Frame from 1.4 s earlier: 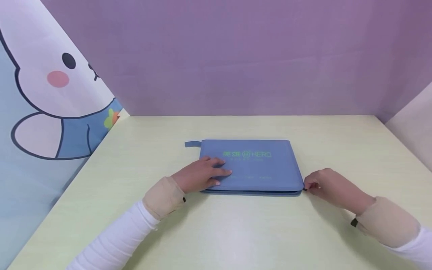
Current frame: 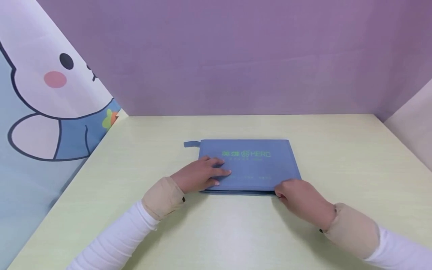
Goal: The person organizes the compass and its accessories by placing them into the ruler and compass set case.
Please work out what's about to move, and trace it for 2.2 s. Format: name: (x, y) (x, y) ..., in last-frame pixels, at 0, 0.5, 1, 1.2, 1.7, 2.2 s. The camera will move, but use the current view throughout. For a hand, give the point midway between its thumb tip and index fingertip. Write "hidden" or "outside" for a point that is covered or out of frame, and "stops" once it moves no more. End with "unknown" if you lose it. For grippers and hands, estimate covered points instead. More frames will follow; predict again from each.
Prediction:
right hand: (284, 199) (271, 200) (252, 199) (249, 198) (253, 199) unknown

